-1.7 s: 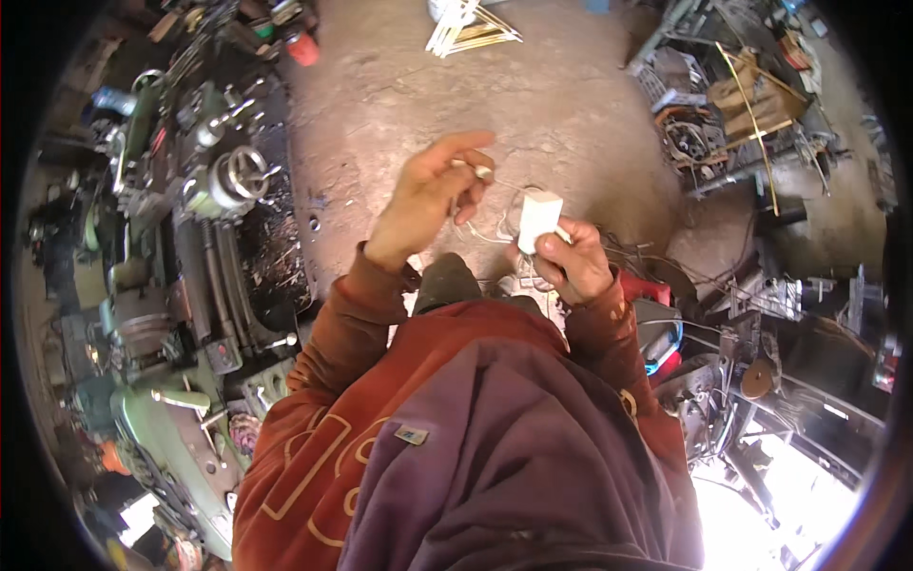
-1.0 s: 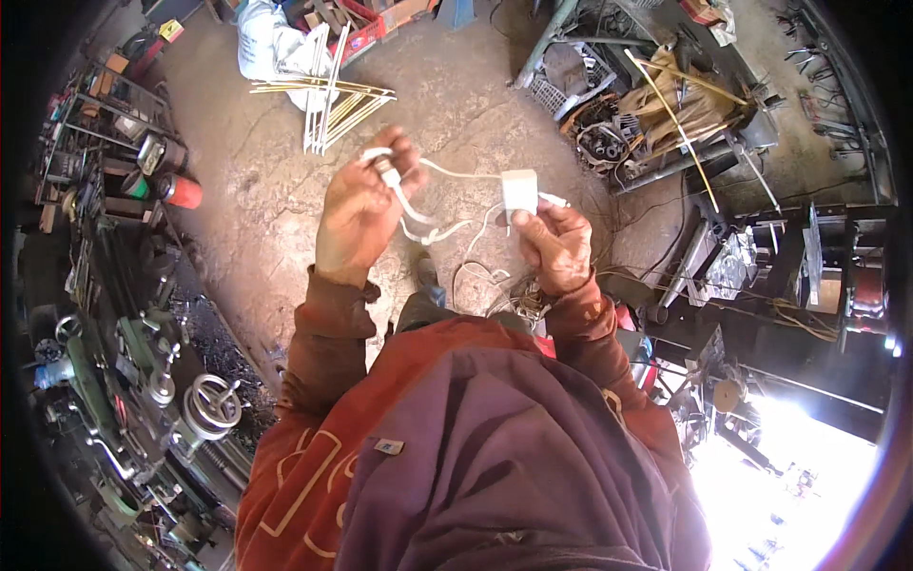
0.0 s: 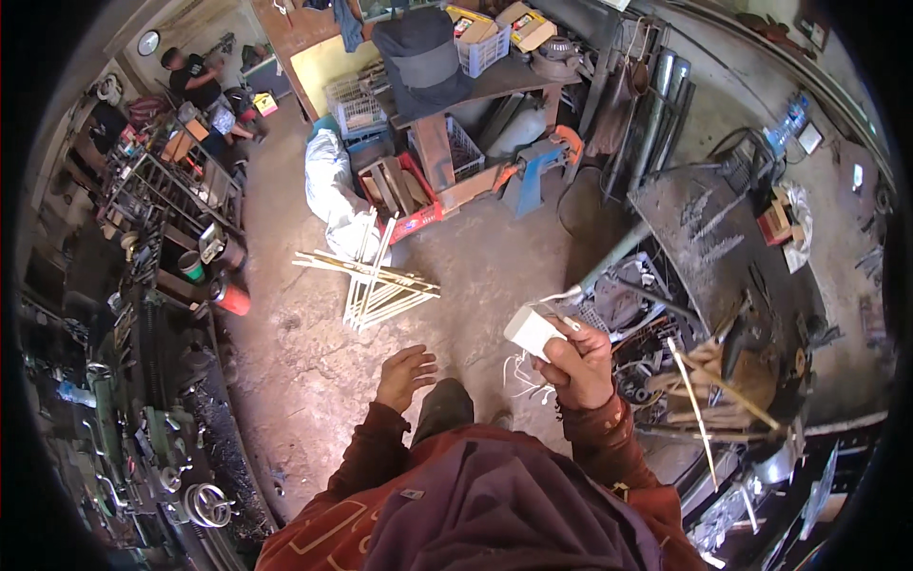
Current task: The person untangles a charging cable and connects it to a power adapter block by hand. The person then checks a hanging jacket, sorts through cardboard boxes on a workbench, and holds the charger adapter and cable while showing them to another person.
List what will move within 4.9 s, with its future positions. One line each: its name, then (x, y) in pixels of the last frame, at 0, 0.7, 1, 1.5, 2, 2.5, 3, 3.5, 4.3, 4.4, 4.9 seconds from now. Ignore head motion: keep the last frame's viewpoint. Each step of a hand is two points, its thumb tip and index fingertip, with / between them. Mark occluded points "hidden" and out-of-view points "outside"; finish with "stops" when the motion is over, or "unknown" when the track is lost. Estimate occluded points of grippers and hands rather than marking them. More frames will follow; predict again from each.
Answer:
white power adapter: (534, 331) (589, 105) (592, 80) (592, 53) (579, 37) (573, 38) (555, 34) (543, 30) stops
white charging cable: (525, 378) (545, 109) (555, 81) (569, 53) (549, 45) (540, 43) (538, 37) (526, 31) stops
cardboard box with cartoon sticker and red fragile label: (472, 26) (472, 26) (472, 26) (460, 31) (458, 23) (458, 19) (457, 46) (449, 49) (464, 13) (495, 14) (498, 23)
left hand: (420, 355)/(424, 347) (474, 81)/(473, 76) (482, 47)/(479, 43) (470, 47)/(459, 32) (466, 26)/(457, 13) (460, 14)/(461, 7) (455, 23)/(453, 20) (441, 25)/(438, 34) outside outside (446, 11)/(444, 13)
right hand: (548, 343)/(537, 324) (598, 102)/(591, 109) (599, 76)/(594, 83) (598, 48)/(592, 56) (585, 33)/(579, 40) (579, 33)/(573, 41) (561, 29)/(555, 38) (549, 24)/(545, 34) stops

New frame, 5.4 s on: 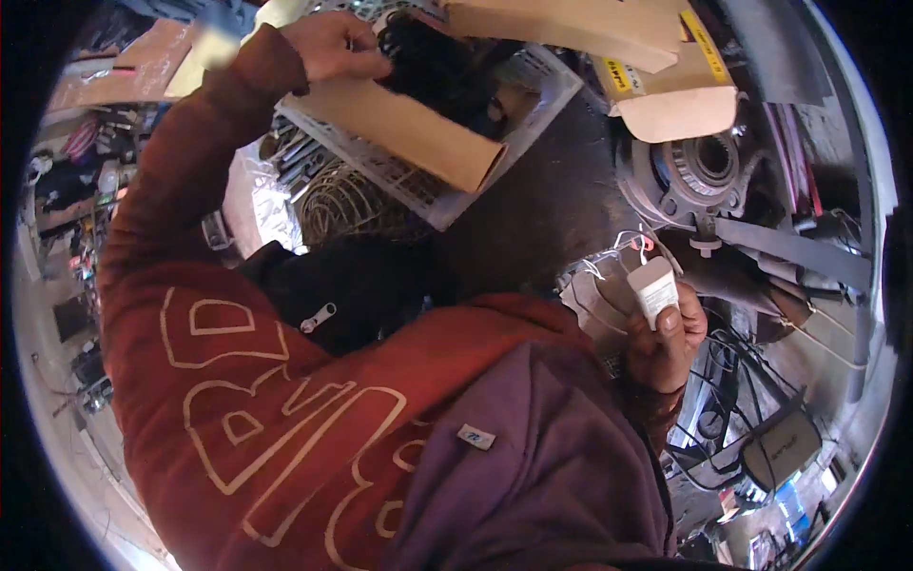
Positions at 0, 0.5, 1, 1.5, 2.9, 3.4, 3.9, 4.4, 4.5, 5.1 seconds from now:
white power adapter: (655, 290) (654, 278) (652, 267) (661, 253) (657, 261) (667, 281) (676, 293) (665, 275) stops
white charging cable: (606, 263) (603, 256) (614, 221) (614, 225) (622, 227) (632, 241) (635, 250) (622, 269) (610, 259) (631, 239)
plain flat cardboard box: (414, 121) (407, 134) (421, 146) (424, 145) (424, 145) (424, 145) (424, 145) (413, 148) (422, 147) (454, 108)
left hand: (367, 76)/(364, 65) (341, 133)/(333, 122) (377, 147)/(394, 122) (381, 99)/(373, 92) (493, 122)/(501, 114) (507, 116)/(501, 104) (422, 66)/(407, 67) (361, 120)/(359, 114) (360, 127)/(364, 124) outside
right hand: (672, 318)/(657, 284) (673, 301)/(656, 274) (673, 288)/(654, 267) (680, 269)/(659, 260) (676, 275)/(658, 255) (686, 305)/(667, 278) (693, 318)/(676, 290) (683, 294)/(665, 272) stops

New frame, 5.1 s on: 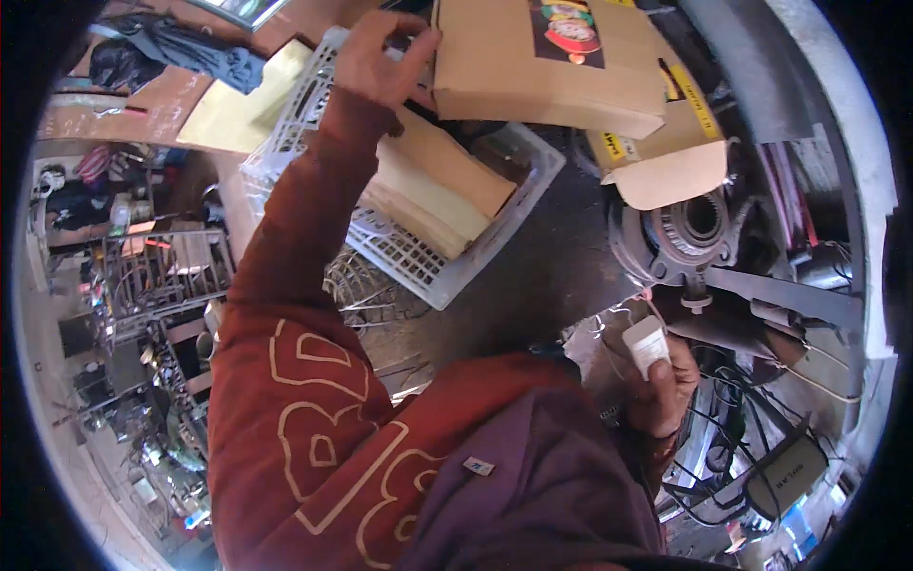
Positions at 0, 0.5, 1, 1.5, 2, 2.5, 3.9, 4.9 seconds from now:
white power adapter: (646, 345) (654, 366) (654, 372) (696, 362) (628, 351) (625, 342) (676, 444) (668, 442)
white charging cable: (616, 314) (628, 332) (629, 339) (620, 355) (574, 360) (580, 338) (652, 417) (593, 417)
cardboard box with cartoon sticker and red fragile label: (549, 60) (572, 43) (579, 45) (432, 184) (417, 174) (417, 176) (371, 144) (346, 255)
left hand: (438, 45)/(429, 32) (481, 9)/(477, 23) (482, 5)/(486, 16) (285, 121)/(317, 91) (380, 116)/(366, 89) (376, 141)/(363, 122) (351, 47)/(349, 46) (319, 245)/(308, 239)
right hand: (665, 366)/(650, 339) (668, 391)/(661, 362) (668, 394)/(662, 366) (706, 382)/(694, 361) (646, 371)/(632, 347) (638, 359)/(625, 339) (660, 451)/(673, 449) (664, 454)/(651, 446)

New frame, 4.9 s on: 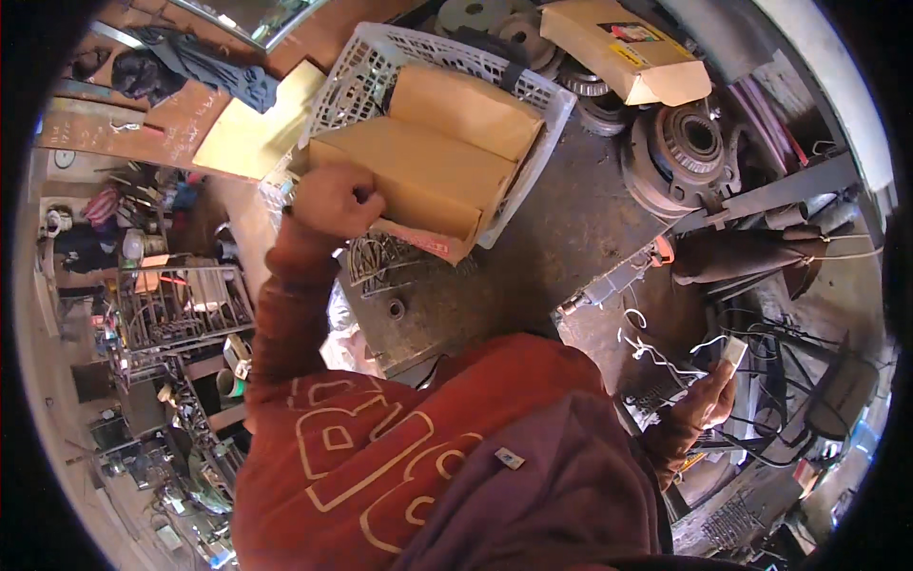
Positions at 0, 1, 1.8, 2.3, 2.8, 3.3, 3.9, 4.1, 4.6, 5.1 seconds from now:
white power adapter: (732, 354) (720, 311) (713, 321) (716, 358) (694, 441) (662, 488) (661, 490) (664, 504) outside outside
white charging cable: (653, 351) (647, 315) (662, 301) (693, 338) (693, 411) (639, 481) (642, 473) (646, 473) (642, 468) (629, 433)
cardboard box with cartoon sticker and red fragile label: (407, 183) (450, 141) (504, 117) stops
left hand: (374, 186)/(363, 182) (441, 99)/(447, 40) outside outside (666, 440)/(692, 457) (654, 472)/(669, 496) (658, 474)/(670, 500) (653, 466)/(681, 482) (618, 392)/(614, 388) (635, 330)/(634, 320)
right hand: (732, 366)/(717, 366) (722, 322)/(712, 323) (714, 332)/(711, 325) (709, 367)/(708, 361) (683, 443)/(691, 446) (651, 485)/(658, 491) (649, 486)/(655, 493) (651, 499)/(655, 499) outside outside

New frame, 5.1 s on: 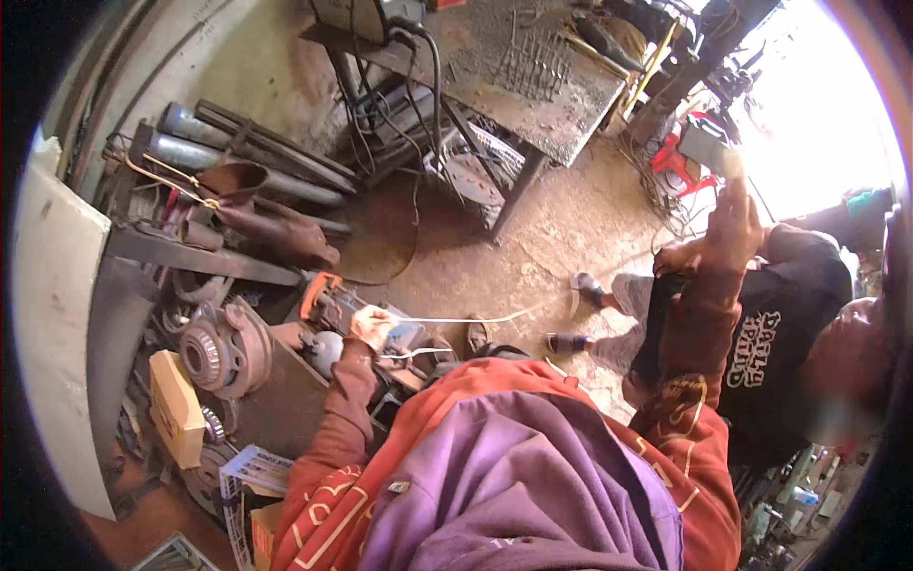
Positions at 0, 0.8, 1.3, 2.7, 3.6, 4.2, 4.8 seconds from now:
white power adapter: (732, 163) (495, 262) (522, 255) (546, 293) (579, 265) (618, 214) (570, 169)
white charging cable: (478, 318) (487, 326) (482, 317) (570, 266) (595, 298) (577, 266) (536, 245)
left hand: (395, 318)/(388, 319) (486, 263)/(484, 250) (491, 292)/(494, 269) (540, 277)/(554, 284) (582, 255)/(582, 253) (618, 224)/(624, 216) (560, 171)/(560, 152)
right hand: (734, 193)/(725, 184) (513, 266)/(505, 272) (527, 273)/(528, 261) (557, 347)/(550, 337) (607, 296)/(597, 290) (609, 237)/(596, 231) (585, 176)/(559, 189)

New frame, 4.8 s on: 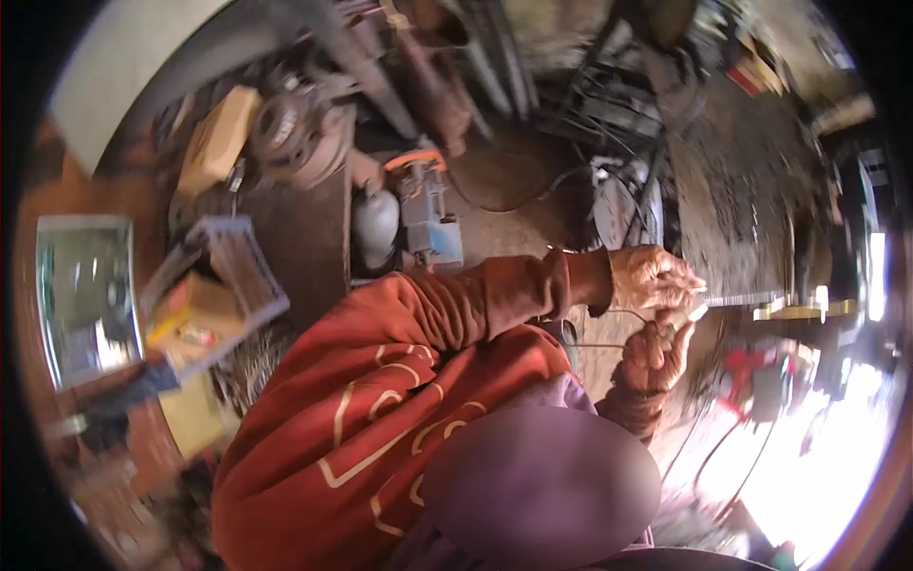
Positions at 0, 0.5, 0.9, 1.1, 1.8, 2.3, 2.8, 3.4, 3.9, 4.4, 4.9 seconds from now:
white power adapter: (690, 310) (639, 281) (544, 381) (510, 424) (314, 456) (357, 414) (485, 491) (531, 477) (540, 419) (564, 439) (644, 435)
white charging cable: (606, 328) (602, 283) (542, 422) (515, 448) (450, 465) (477, 465) (508, 512) (570, 481) (551, 380) (600, 383) (648, 402)
left hand: (685, 306)/(699, 290) (598, 296)/(612, 277) (515, 406)/(504, 401) (498, 453)/(483, 446) (544, 477)/(540, 476) (557, 475)/(551, 470) (531, 524)/(522, 522) (539, 496)/(537, 486) (536, 442)/(522, 429) (545, 437)/(564, 427) (636, 416)/(632, 410)
right hand: (692, 325)/(668, 312) (640, 291)/(623, 269) (549, 395)/(528, 372) (515, 433)/(501, 417) (308, 454)/(334, 452) (355, 419)/(369, 414) (501, 492)/(482, 486) (548, 476)/(524, 473) (560, 424)/(533, 416) (634, 317)/(596, 381) (689, 396)/(651, 390)

